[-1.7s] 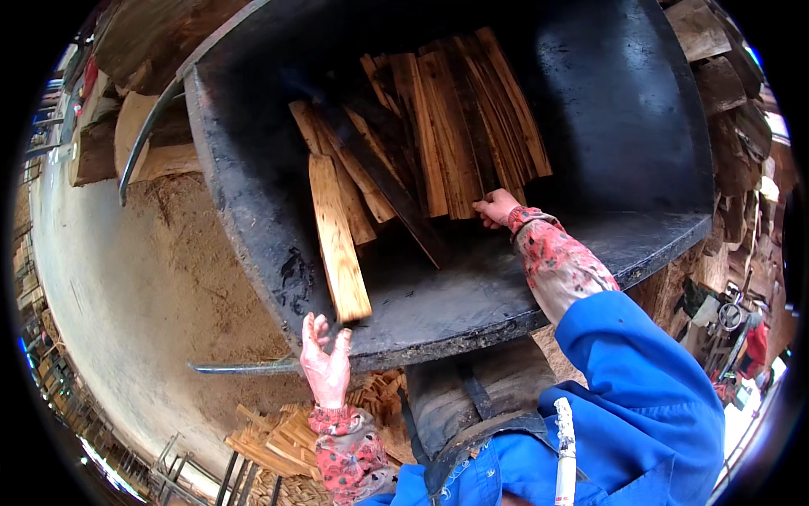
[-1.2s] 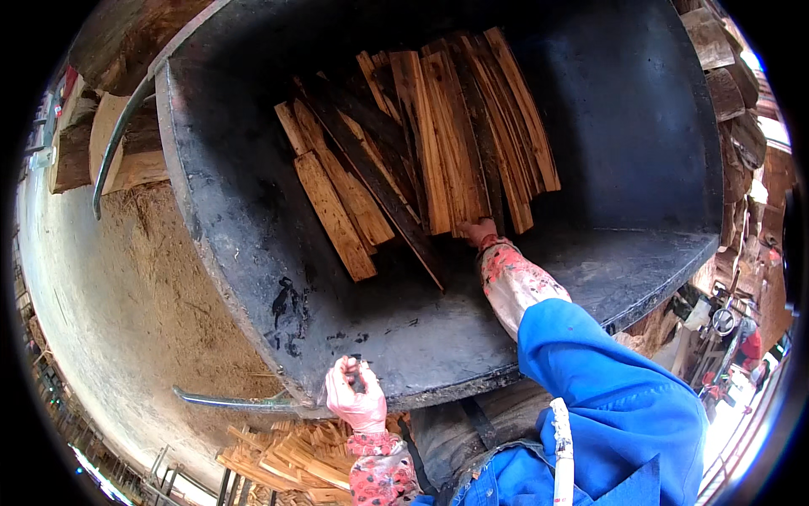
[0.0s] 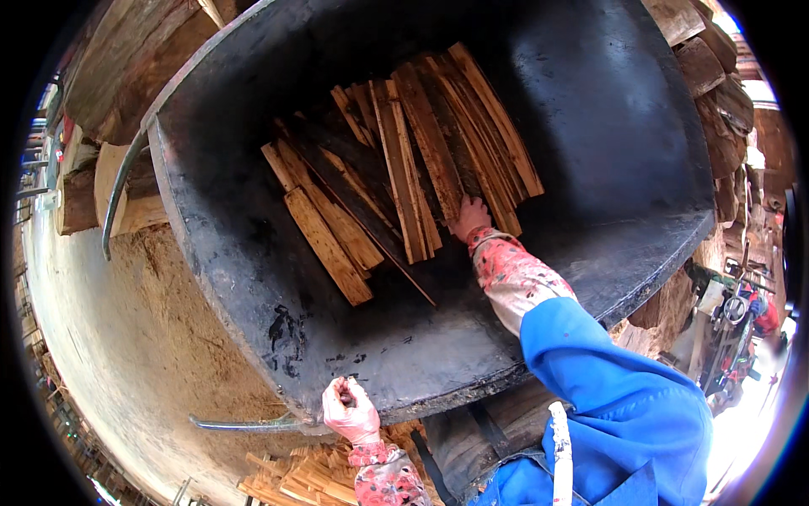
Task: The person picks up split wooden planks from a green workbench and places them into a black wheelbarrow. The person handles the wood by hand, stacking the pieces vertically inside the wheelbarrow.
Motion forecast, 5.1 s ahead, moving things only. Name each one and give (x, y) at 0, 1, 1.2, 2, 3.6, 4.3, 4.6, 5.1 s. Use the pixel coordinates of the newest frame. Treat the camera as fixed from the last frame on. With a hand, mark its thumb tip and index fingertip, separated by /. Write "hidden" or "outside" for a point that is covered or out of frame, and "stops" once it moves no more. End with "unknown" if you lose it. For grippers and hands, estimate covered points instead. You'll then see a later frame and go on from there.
bunch of split planks: (404, 171) (410, 169) (414, 163) (458, 311) hidden hidden hidden hidden
left hand: (349, 383)/(343, 382) (345, 385)/(342, 387) (342, 385)/(340, 387) (359, 401)/(349, 405) (599, 427)/(599, 424) (638, 410)/(639, 405) (626, 439)/(625, 436) (585, 497)/(582, 494)
right hand: (450, 221)/(466, 199) (439, 244)/(445, 219) (413, 249)/(406, 233) (532, 412)/(515, 380) (571, 389)/(561, 372) (591, 422)/(580, 425) (579, 490)/(569, 494) outside

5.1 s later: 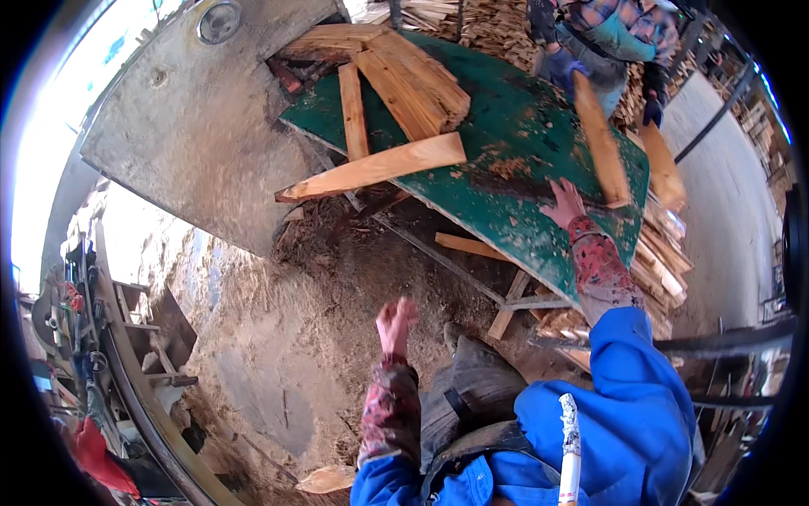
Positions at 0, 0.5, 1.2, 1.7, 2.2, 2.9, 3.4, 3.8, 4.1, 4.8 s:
dark bark slab: (512, 188) (531, 193) (381, 98) (371, 110) (319, 93) (284, 85) stops
long pointed plank with bark edge: (373, 168) (356, 170) (361, 105) (367, 91) (319, 84) (294, 87) stops
narrow straight plank: (353, 111) (353, 111) (353, 111) (354, 113) (325, 115) (296, 80) stops
wide plank with reddish bark end: hidden hidden hidden hidden hidden (289, 61) (287, 67) (297, 71) (302, 66) (311, 69)
short reddish bark piece: (286, 76) (286, 76) (286, 76) (286, 76) (286, 76) (286, 76) (282, 76) (284, 81) (280, 104) (304, 108)
left hand: (402, 299)/(405, 300) (318, 180)/(320, 182) (347, 127)/(335, 125) (357, 132)/(352, 126) (334, 133)/(323, 128) (267, 104)/(268, 108) (283, 86)/(284, 83) (283, 89)/(289, 82) (274, 102)/(276, 100) (297, 91)/(296, 92)
right hand: (543, 209)/(552, 179) (532, 222)/(547, 212) (375, 117)/(395, 97) (373, 132)/(386, 108) (330, 110)/(340, 93) (311, 69)/(317, 57) (307, 70)/(315, 58) (318, 70)/(330, 67) (326, 61)/(335, 61) (333, 70)/(341, 74)

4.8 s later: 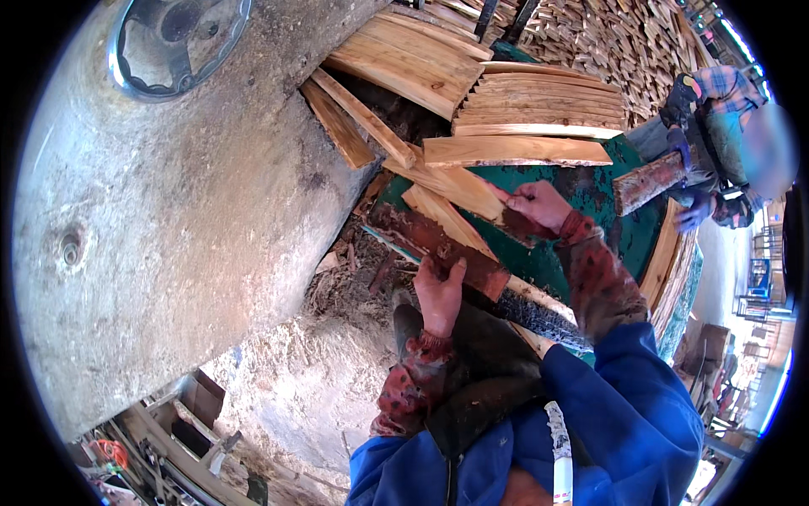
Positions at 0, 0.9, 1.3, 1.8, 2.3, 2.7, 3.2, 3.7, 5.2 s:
dark bark slab: (533, 316) hidden hidden hidden (461, 268) (460, 288) (471, 276) (479, 265) (449, 284)
long pointed plank with bark edge: (521, 291) (521, 291) (521, 291) (521, 291) (521, 291) (417, 259) (427, 245) (447, 235) (414, 252)
narrow straight plank: (449, 221) (449, 221) (449, 221) (449, 221) (449, 221) hidden hidden hidden (407, 216)
wide plank with reddish bark end: (461, 187) (466, 226) (460, 225) (463, 214) (468, 212) (449, 242) (446, 236) (468, 242) (459, 253)
short pale wood offcut: (336, 124) (336, 124) (341, 175) (325, 201) hidden hidden hidden hidden hidden
flat tapered plank: (516, 152) (516, 152) (516, 152) (516, 152) (516, 152) (516, 152) (516, 152) (589, 217) (475, 218)
left hand: (462, 262)/(451, 251) (440, 288)/(437, 285) (348, 177)/(327, 181) (339, 205)/(340, 204) (466, 285)/(464, 280) (473, 293)/(469, 285) (452, 266)/(456, 262) (471, 253)/(469, 257) (462, 273)/(450, 270)
right hand: (509, 203)/(513, 207) (504, 308)/(515, 255) (491, 322)/(513, 261) (498, 308)/(524, 266) (487, 282)/(500, 235) (492, 299)/(486, 259) (472, 303)/(474, 249) (572, 267)/(579, 256) (532, 285)/(530, 261)

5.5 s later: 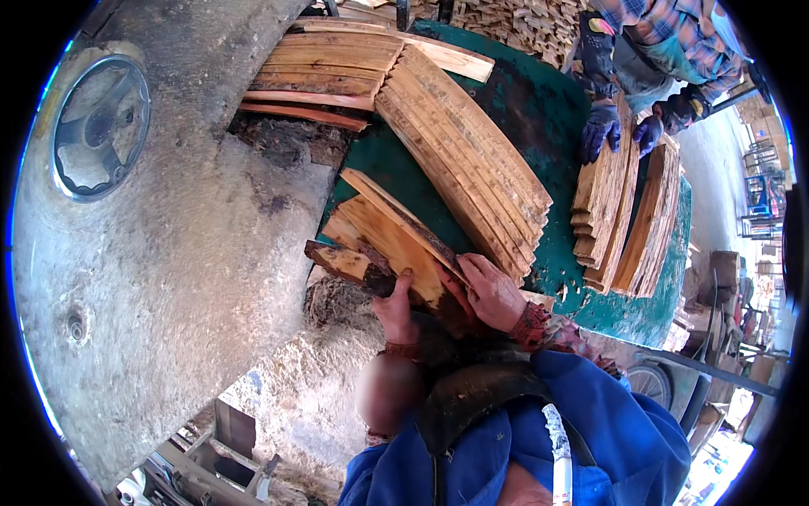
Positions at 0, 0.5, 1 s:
dark bark slab: (389, 286) (369, 280) (379, 271)
long pointed plank with bark edge: (351, 266) (330, 258) (334, 247)
narrow straight plank: (344, 229) (323, 225) (328, 217)
wide plank with reddish bark end: (404, 253) (385, 251) (377, 237)
flat tapered plank: (407, 225) (439, 213) (391, 212)
left hand: (406, 273)/(399, 273) (383, 265)/(380, 262) (390, 259)/(385, 255)
right hand: (465, 285)/(461, 257) (502, 265)/(491, 241) (445, 292)/(434, 252)

